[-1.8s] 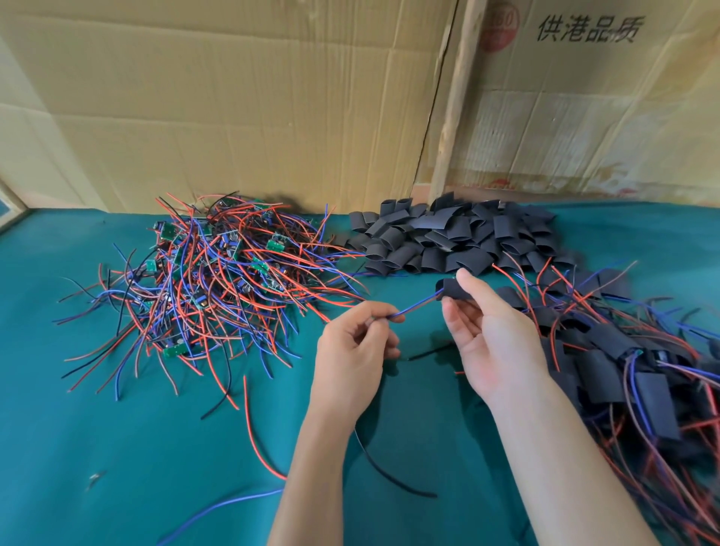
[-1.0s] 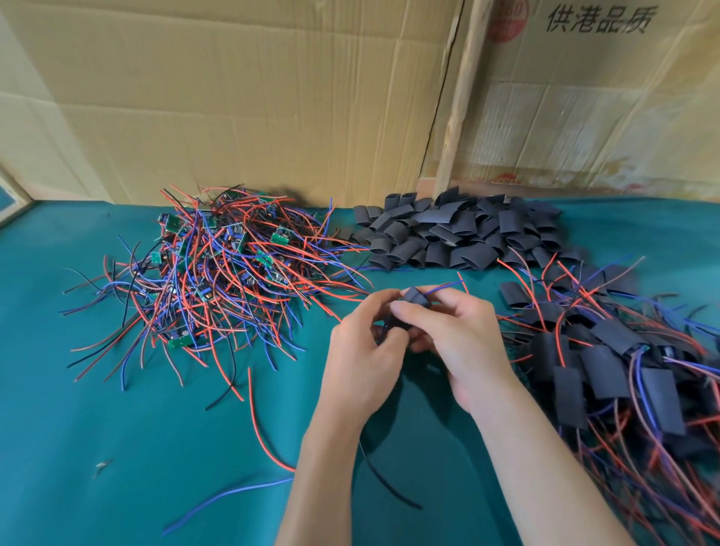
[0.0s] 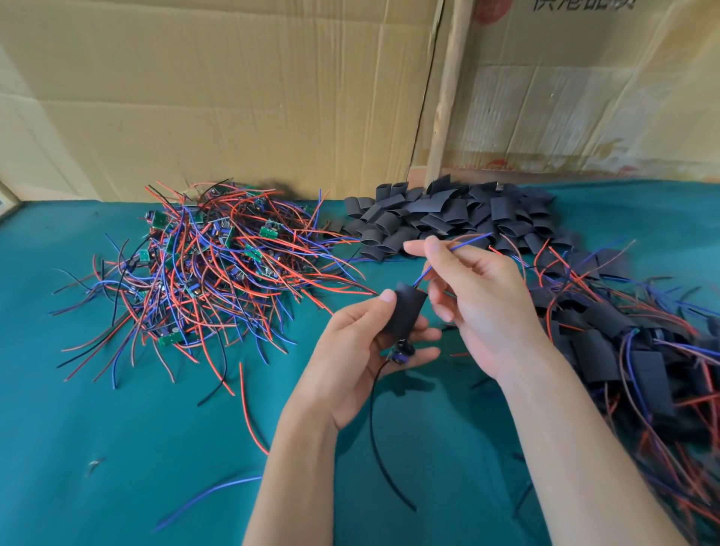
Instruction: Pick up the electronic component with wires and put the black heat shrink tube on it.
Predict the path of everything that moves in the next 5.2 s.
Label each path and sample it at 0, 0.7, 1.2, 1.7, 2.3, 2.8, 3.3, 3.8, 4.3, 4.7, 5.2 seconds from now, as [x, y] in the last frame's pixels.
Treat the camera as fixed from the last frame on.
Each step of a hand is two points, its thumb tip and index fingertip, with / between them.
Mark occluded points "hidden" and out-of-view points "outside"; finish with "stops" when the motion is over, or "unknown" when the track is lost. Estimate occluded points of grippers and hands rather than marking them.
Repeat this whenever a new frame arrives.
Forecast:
small circuit board with wires: [401, 351] [426, 357] [423, 364] [430, 347] [425, 329] [564, 332] hidden hidden hidden hidden hidden
black heat shrink tube: [404, 313] [415, 318] [419, 321] [430, 329] [423, 320] [570, 332] stops
small circuit board with wires: hidden hidden hidden hidden hidden hidden hidden [309, 278] [370, 328] [374, 336] [370, 331]
black heat shrink tube: hidden hidden hidden hidden hidden hidden hidden hidden hidden [472, 240] [409, 314]
left hand: [396, 294]/[423, 311] [412, 304]/[436, 301] [419, 304]/[438, 310] [424, 310]/[446, 313] [428, 314]/[411, 290] [389, 312]/[397, 307] [338, 311]/[345, 299] [319, 285]/[337, 290] [377, 296]/[408, 296] [389, 314]/[411, 308] [384, 297]/[395, 295]
right hand: [430, 235]/[410, 254] [415, 255]/[408, 269] [425, 248]/[414, 258] [442, 239]/[432, 246] [396, 303]/[394, 292] [554, 262]/[578, 263] [337, 268]/[340, 265] [376, 341]/[378, 342] [453, 262]/[453, 251] [457, 259]/[472, 223] [387, 356]/[395, 300]

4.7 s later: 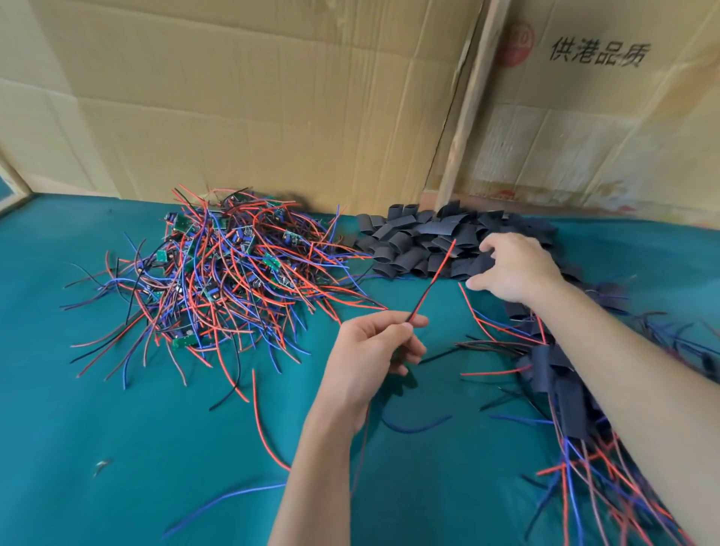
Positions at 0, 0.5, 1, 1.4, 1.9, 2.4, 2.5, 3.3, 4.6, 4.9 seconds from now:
small circuit board with wires: [388, 351] [384, 347] [390, 347] [380, 342] [383, 341] [377, 336] [378, 336] [387, 345] [428, 326] [430, 333]
black heat shrink tube: [481, 265] [424, 333] [428, 323] [420, 316] [504, 279] [512, 277] [506, 277] [504, 277] [462, 302] [450, 311]
left hand: [404, 331]/[426, 327] [400, 314]/[411, 313] [403, 321]/[418, 316] [392, 314]/[408, 312] [398, 325]/[414, 323] [386, 318]/[404, 315] [388, 318]/[404, 316] [399, 337]/[419, 333] [419, 346]/[438, 331] [420, 344]/[439, 329]
right hand: [467, 282]/[482, 248] [402, 371]/[411, 317] [398, 356]/[420, 307] [411, 325]/[422, 299] [494, 275]/[511, 276] [506, 275]/[522, 278] [500, 275]/[516, 275] [497, 278]/[516, 275] [461, 297]/[470, 294] [444, 300]/[449, 301]

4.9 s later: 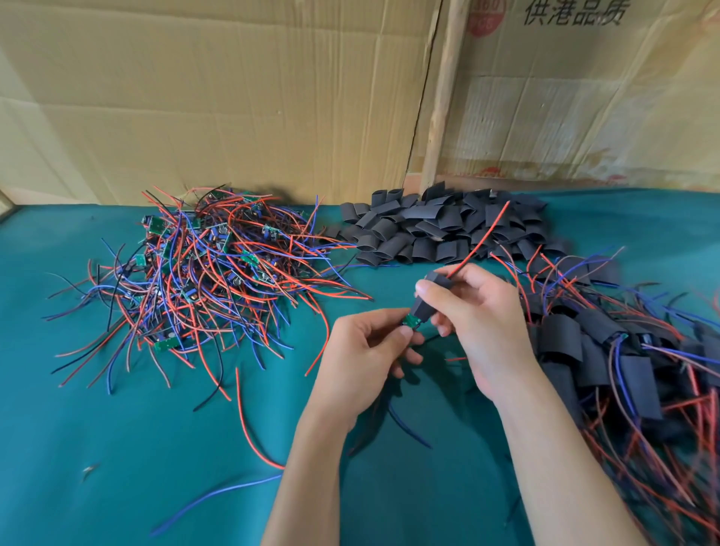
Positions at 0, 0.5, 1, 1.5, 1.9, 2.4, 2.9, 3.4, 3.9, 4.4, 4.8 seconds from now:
small circuit board with wires: [413, 320] [408, 311] [414, 301] [450, 295] [457, 384] stops
black heat shrink tube: [431, 296] [416, 303] [418, 297] [452, 294] [457, 384] stops
small circuit board with wires: hidden hidden hidden hidden hidden hidden [320, 288] [376, 287] [339, 317] [353, 323] [352, 328]
left hand: [402, 331]/[419, 315] [401, 316]/[395, 318] [403, 311]/[408, 307] [407, 317]/[413, 315] [389, 321]/[395, 315] [337, 316]/[335, 307] [331, 296]/[330, 296] [336, 309]/[319, 301] [346, 283]/[373, 288] [349, 299]/[374, 297] [351, 314]/[369, 298]
right hand: [422, 286]/[428, 286] [408, 293]/[413, 292] [418, 287]/[414, 281] [438, 276]/[449, 286] [520, 299]/[554, 290] [345, 292]/[345, 294] [380, 314]/[384, 309] [428, 365]/[410, 348] [387, 405]/[376, 391] [429, 256]/[430, 243] [436, 245]/[443, 247]

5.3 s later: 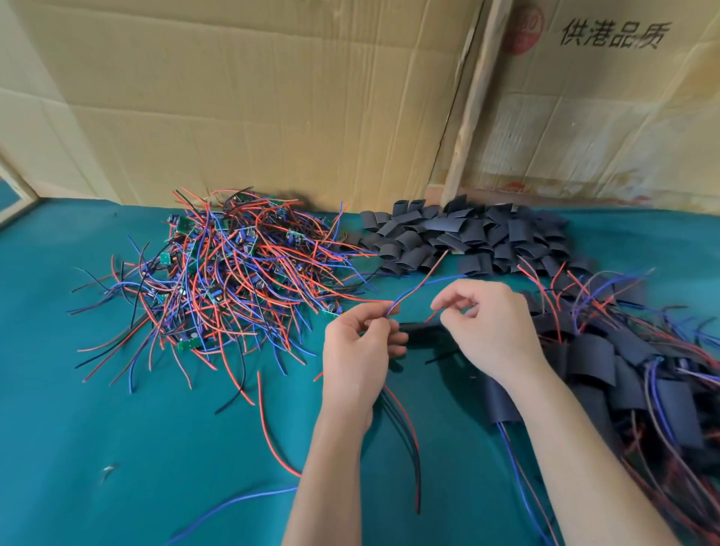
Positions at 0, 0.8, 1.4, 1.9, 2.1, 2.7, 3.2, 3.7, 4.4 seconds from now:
small circuit board with wires: [377, 343] [382, 345] [386, 342] [388, 343] [391, 347] [393, 338] [429, 327] [430, 327] [427, 335]
black heat shrink tube: [421, 331] [410, 315] [495, 265] [487, 263] [485, 271] [414, 316] [456, 292] [459, 303] [449, 315]
left hand: [378, 327]/[397, 314] [384, 324]/[398, 317] [387, 323]/[399, 310] [394, 333]/[410, 319] [396, 335]/[413, 322] [383, 347]/[398, 301] [417, 329]/[420, 320] [426, 332]/[413, 315] [427, 333]/[414, 320]
right hand: [453, 316]/[434, 314] [402, 340]/[417, 329] [488, 269]/[502, 256] [479, 265]/[497, 260] [485, 278]/[495, 263] [409, 329]/[419, 306] [453, 287]/[461, 277] [470, 303]/[455, 278] [461, 315]/[448, 293]

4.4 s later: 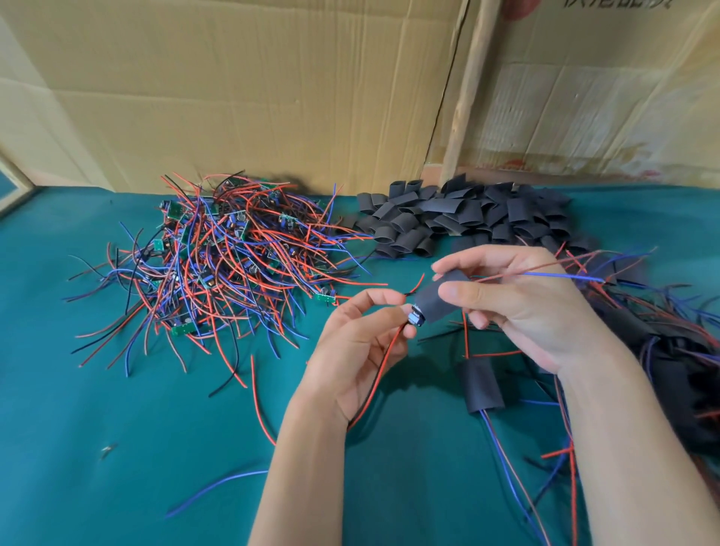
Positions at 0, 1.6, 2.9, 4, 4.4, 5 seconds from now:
small circuit board with wires: [416, 316] [603, 341] [603, 341] hidden hidden hidden
black heat shrink tube: [439, 296] [603, 341] [603, 341] hidden hidden hidden
small circuit board with wires: [324, 297] [318, 295] [369, 314] [433, 372] [433, 374] [424, 312]
black heat shrink tube: hidden hidden [385, 301] [518, 233] [498, 238] [435, 290]
left hand: [416, 314]/[404, 302] [348, 318]/[341, 300] [359, 293]/[368, 289] [442, 332]/[459, 334] [441, 336]/[459, 339] [430, 327]/[420, 297]
right hand: [450, 296]/[438, 273] [532, 252]/[524, 236] [401, 305]/[384, 294] [519, 218]/[530, 227] [495, 222]/[506, 232] [426, 282]/[437, 286]

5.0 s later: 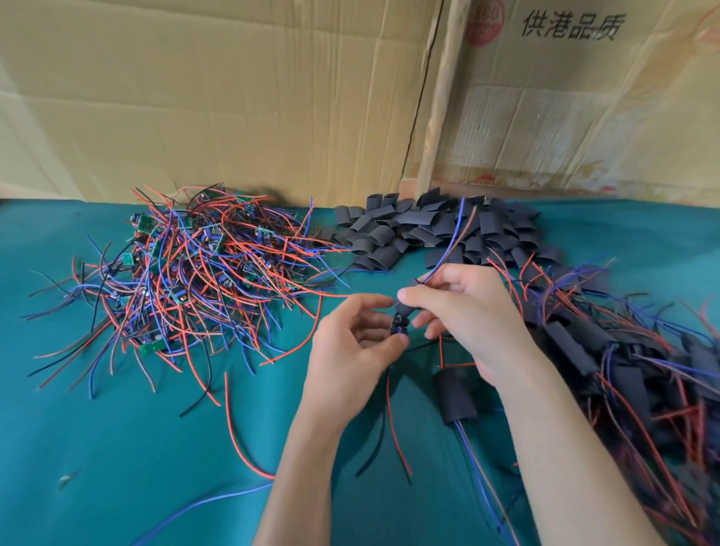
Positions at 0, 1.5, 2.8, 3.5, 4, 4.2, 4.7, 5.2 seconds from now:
small circuit board with wires: hidden hidden [356, 327] [366, 339] [369, 346] [363, 347] [356, 346] [364, 342]
black heat shrink tube: hidden hidden hidden [403, 247] [382, 308] [374, 307] [392, 293] [409, 281]
left hand: [406, 339]/[396, 309] [314, 325]/[320, 308] [348, 308]/[359, 322] [362, 311]/[374, 322] [362, 318]/[373, 301] [360, 314]/[370, 300] [360, 313]/[368, 305] [367, 308]/[377, 303]
right hand: [401, 295]/[412, 298] [404, 268]/[404, 253] [420, 262]/[423, 265] [402, 245]/[393, 238] [395, 299]/[387, 300] [391, 303]/[366, 291] [370, 312]/[368, 293] [378, 293]/[385, 274]

